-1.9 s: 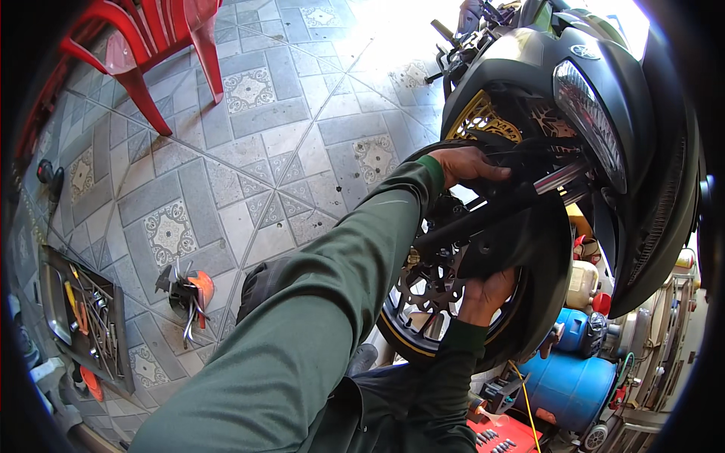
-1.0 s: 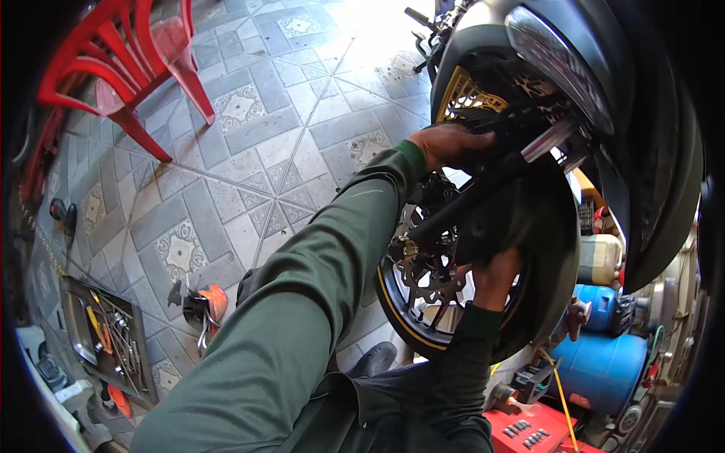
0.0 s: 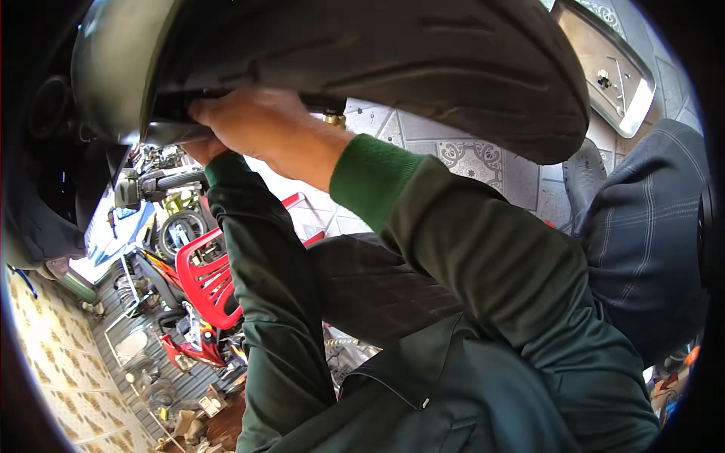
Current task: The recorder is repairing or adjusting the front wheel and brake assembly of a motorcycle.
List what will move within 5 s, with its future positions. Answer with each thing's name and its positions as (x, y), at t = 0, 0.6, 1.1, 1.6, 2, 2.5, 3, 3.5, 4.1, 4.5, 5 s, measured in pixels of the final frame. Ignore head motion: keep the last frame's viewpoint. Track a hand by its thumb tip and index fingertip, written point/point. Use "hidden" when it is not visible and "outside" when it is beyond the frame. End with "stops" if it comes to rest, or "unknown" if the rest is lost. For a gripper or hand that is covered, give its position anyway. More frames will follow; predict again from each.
black front fender: (119, 62) (71, 91) (110, 84) (107, 74) (138, 66) (156, 68) (306, 23) outside outside outside outside
right hand: (195, 119)/(195, 126) (193, 150)/(192, 147) (197, 134)/(202, 139) (213, 123)/(215, 121) (214, 115)/(217, 104) (218, 128)/(220, 125) (238, 104)/(228, 87) (346, 55)/(322, 33) outside/(241, 26) outside/(254, 12) outside/(244, 15)

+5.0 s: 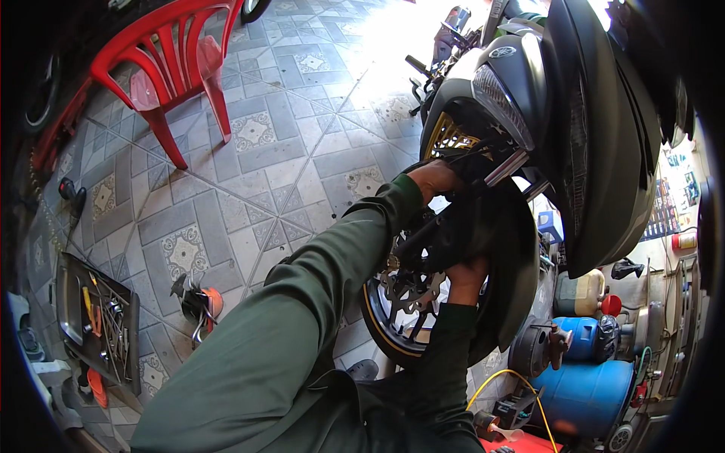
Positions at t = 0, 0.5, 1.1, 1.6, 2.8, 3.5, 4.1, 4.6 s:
left hand: (468, 188)/(469, 184) (469, 187)/(470, 184) (478, 180)/(481, 184) (482, 178)/(482, 182) (477, 174)/(478, 181) stops
right hand: (479, 233)/(468, 218) (477, 244)/(472, 231) (496, 228)/(485, 214) (494, 231)/(481, 218) (485, 241)/(475, 226) stops

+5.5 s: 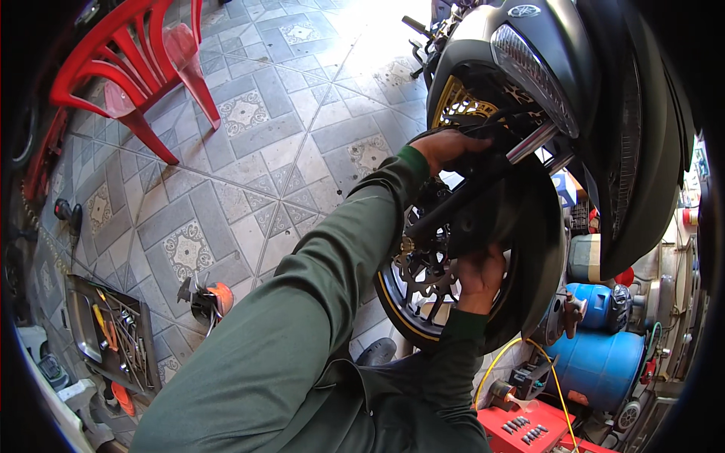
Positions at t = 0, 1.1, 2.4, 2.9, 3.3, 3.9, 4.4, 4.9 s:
black front fender: (527, 221) (525, 245) (460, 191) (470, 213) (518, 267) (519, 251) (522, 242) (515, 243)
left hand: (492, 142)/(491, 154) (474, 133)/(479, 145) (454, 92)/(454, 103) (468, 107)/(470, 118) (472, 141)/(481, 141) (485, 136)/(499, 152) (485, 131)/(498, 151) (470, 132)/(480, 139)
right hand: (492, 239)/(490, 217) (485, 234)/(487, 229) (442, 198)/(445, 191) (455, 199)/(453, 187) (472, 201)/(479, 191) (486, 205)/(484, 195) (485, 208)/(484, 197) (462, 220)/(468, 205)

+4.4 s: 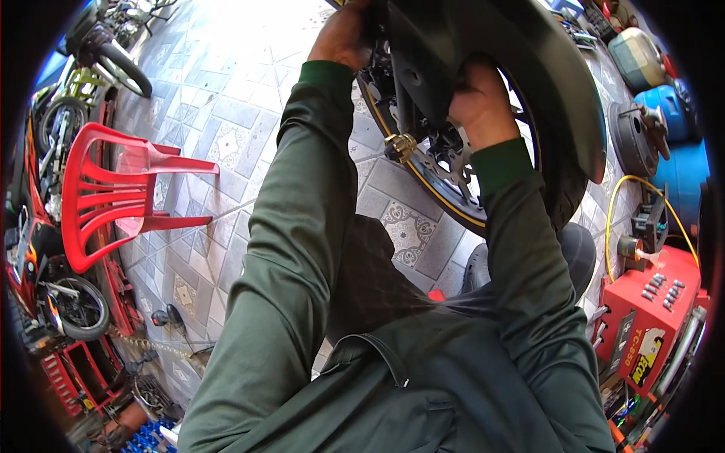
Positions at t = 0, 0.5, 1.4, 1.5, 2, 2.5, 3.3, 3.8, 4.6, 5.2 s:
black front fender: (521, 57) (518, 64) (418, 30) (427, 27) outside (384, 36) (531, 101) (524, 56) (516, 46) (506, 42)
small metal bolt: hidden hidden (523, 220) (523, 220) (523, 220) (531, 227) (623, 277) hidden hidden hidden
left hand: outside (365, 1)/outside (345, 24)/outside (358, 25)/outside (374, 14)/outside (360, 7)/(382, 10) (374, 13)/outside outside/(391, 1) outside outside/(405, 10)
right hand: (453, 51)/(443, 41) (439, 80)/(434, 61) (425, 38)/(414, 23) (426, 73)/(423, 60) (567, 263)/(565, 259) (524, 232)/(523, 230) (611, 276)/(619, 268) (461, 71)/(455, 56) (453, 57)/(440, 49) (454, 51)/(432, 48)

